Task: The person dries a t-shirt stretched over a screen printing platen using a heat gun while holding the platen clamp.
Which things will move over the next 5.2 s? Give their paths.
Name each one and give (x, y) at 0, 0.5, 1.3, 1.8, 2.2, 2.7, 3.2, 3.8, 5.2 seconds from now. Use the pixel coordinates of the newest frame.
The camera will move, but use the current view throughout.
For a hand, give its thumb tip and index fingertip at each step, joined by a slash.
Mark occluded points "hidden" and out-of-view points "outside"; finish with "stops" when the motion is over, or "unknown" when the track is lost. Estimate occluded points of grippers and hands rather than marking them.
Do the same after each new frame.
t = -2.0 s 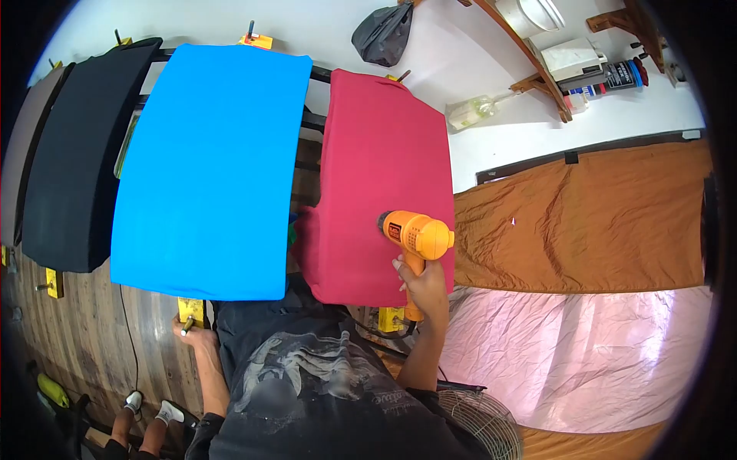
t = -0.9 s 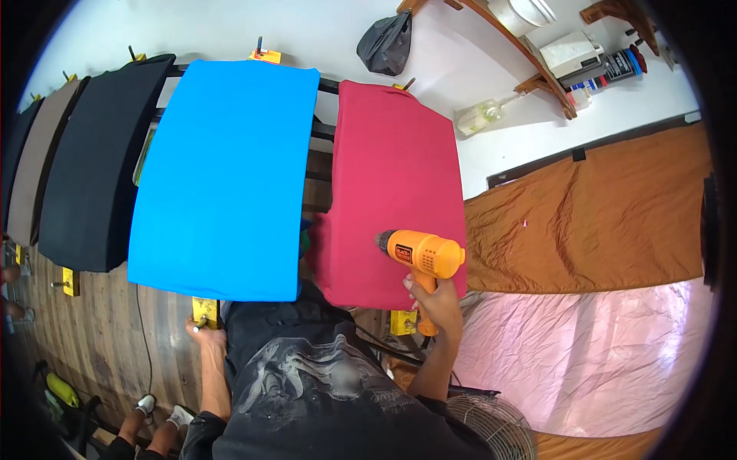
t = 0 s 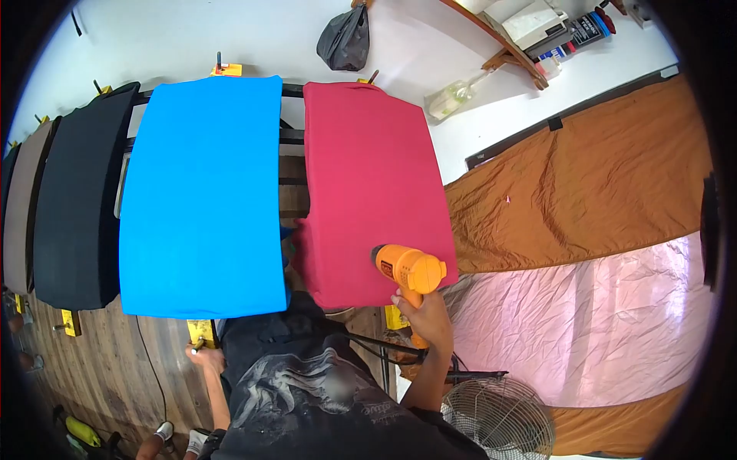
orange heat gun: (410, 269) (411, 281) (406, 311) (405, 306) (409, 300) (404, 304) (400, 280) (400, 256) (389, 238)
right hand: (396, 300)/(403, 288) (399, 312)/(405, 302) (393, 341)/(398, 329) (394, 337)/(399, 326) (395, 331)/(401, 318) (396, 333)/(399, 320) (398, 307)/(396, 294) (392, 286)/(396, 271) (380, 270)/(384, 256)

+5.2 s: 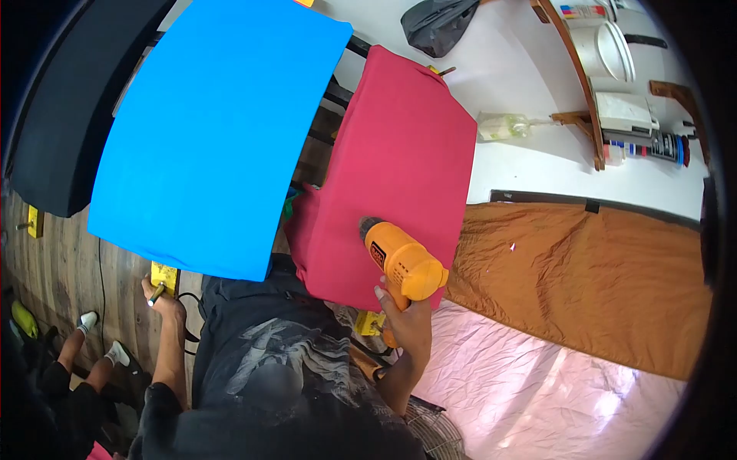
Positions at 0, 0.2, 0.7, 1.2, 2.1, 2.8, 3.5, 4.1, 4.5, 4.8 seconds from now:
orange heat gun: (403, 261) (404, 271) (398, 295) (387, 318) (367, 347) (378, 331) (398, 287) (406, 263) (407, 255) (406, 249)
right hand: (380, 291)/(389, 277) (378, 301)/(387, 288) (375, 324)/(382, 312) (361, 346)/(371, 335) (339, 369)/(351, 358) (351, 356)/(363, 344) (373, 317)/(385, 303) (382, 294)/(393, 281) (383, 286)/(393, 270) (381, 282)/(391, 267)

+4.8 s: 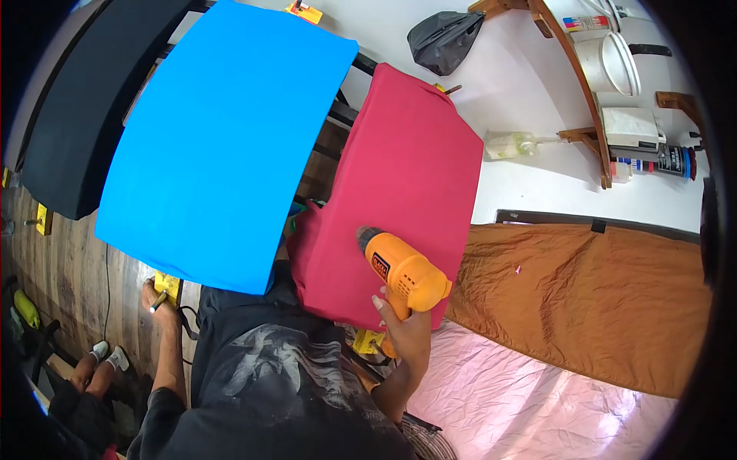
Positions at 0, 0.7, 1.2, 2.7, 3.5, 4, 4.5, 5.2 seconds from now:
orange heat gun: (404, 271) (398, 296) (399, 286) (360, 361) (376, 331) (389, 309) (401, 277) (387, 332)
right hand: (377, 304)/(388, 289) (370, 326)/(381, 314) (372, 316)/(383, 300) (335, 384)/(345, 373) (355, 360)/(364, 345) (373, 337)/(384, 317) (385, 308)/(399, 286) (370, 356)/(382, 341)

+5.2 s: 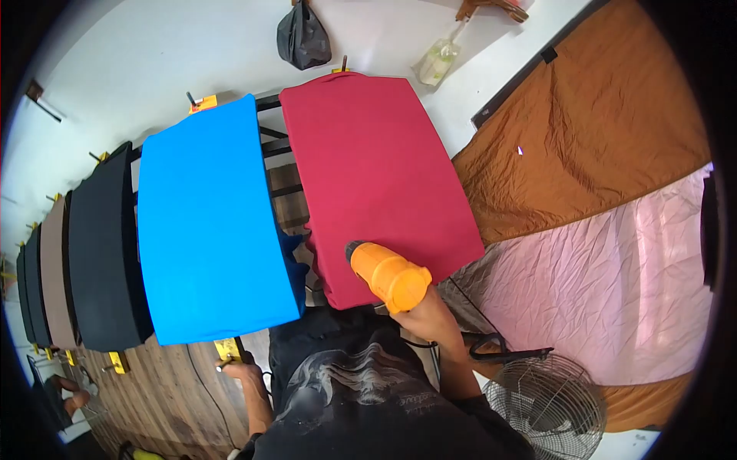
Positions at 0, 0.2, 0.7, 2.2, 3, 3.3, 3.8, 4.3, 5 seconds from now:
orange heat gun: (389, 277) (396, 304) (435, 313) (448, 282) (447, 263) (447, 258) (450, 265) (451, 265) (453, 252)
left hand: (216, 356)/(226, 351) (221, 356)/(229, 349) (214, 358)/(222, 351) outside outside/(382, 403) (262, 395)/(313, 357) (313, 338)/(349, 312) (295, 366)/(358, 303) (324, 298)/(314, 285)
right hand: (388, 307)/(390, 287) (395, 330)/(394, 309) (432, 345)/(430, 328) (441, 310)/(442, 301) (439, 294)/(441, 286) (438, 290)/(441, 281) (441, 296)/(446, 287) (440, 296)/(446, 286) (441, 283)/(445, 276)

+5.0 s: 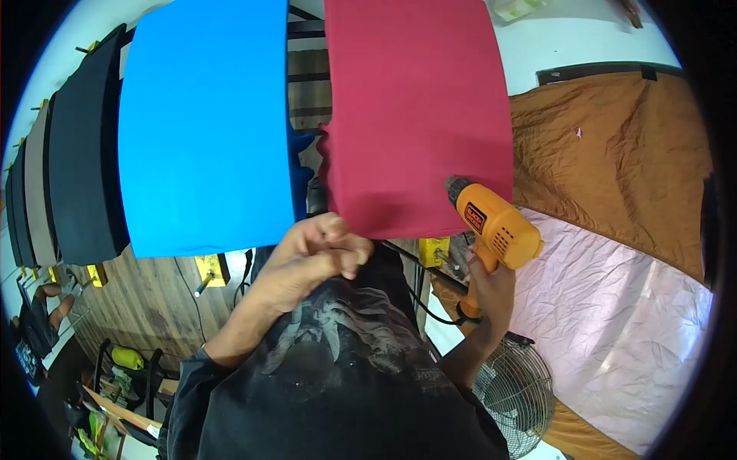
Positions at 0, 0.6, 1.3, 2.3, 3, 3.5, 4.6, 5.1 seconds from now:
orange heat gun: (496, 224) (487, 214) (491, 205) (490, 179) (492, 176) (485, 182) (478, 239) (477, 252)
left hand: (345, 262)/(334, 240) (317, 255)/(297, 245) (177, 285)/(172, 270) (196, 267)/(204, 282) stops
right hand: (472, 255)/(478, 247) (466, 249)/(470, 239) (466, 243)/(472, 231) (462, 214)/(470, 203) (464, 203)/(471, 199) (459, 214)/(469, 205) (452, 269)/(460, 260) (453, 280)/(461, 269)

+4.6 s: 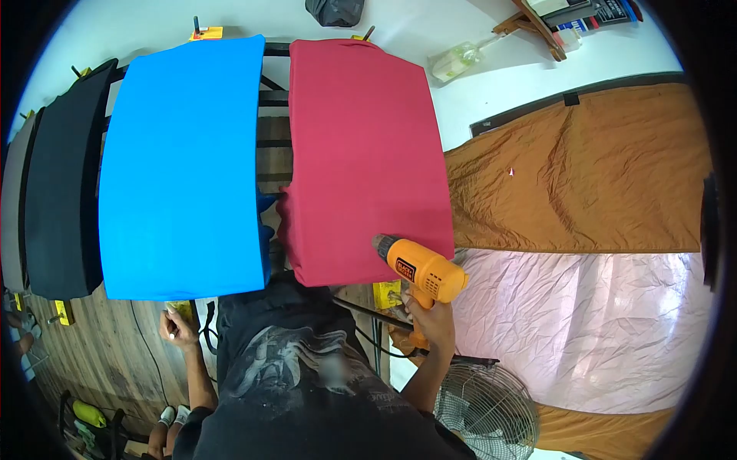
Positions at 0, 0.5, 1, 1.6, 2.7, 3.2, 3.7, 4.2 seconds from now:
orange heat gun: (425, 270) (426, 281) (428, 289) (434, 287) (437, 291) (434, 292) (432, 286) (430, 271)
left hand: (170, 308)/(176, 323) (170, 308)/(176, 323) (171, 307)/(176, 326) (180, 321)/(181, 322) unknown
right hand: (406, 298)/(412, 290) (408, 307)/(414, 298) (409, 316)/(412, 305) (419, 317)/(423, 299) (423, 320)/(423, 305) (425, 318)/(426, 301) (423, 313)/(423, 299) (417, 301)/(419, 286)

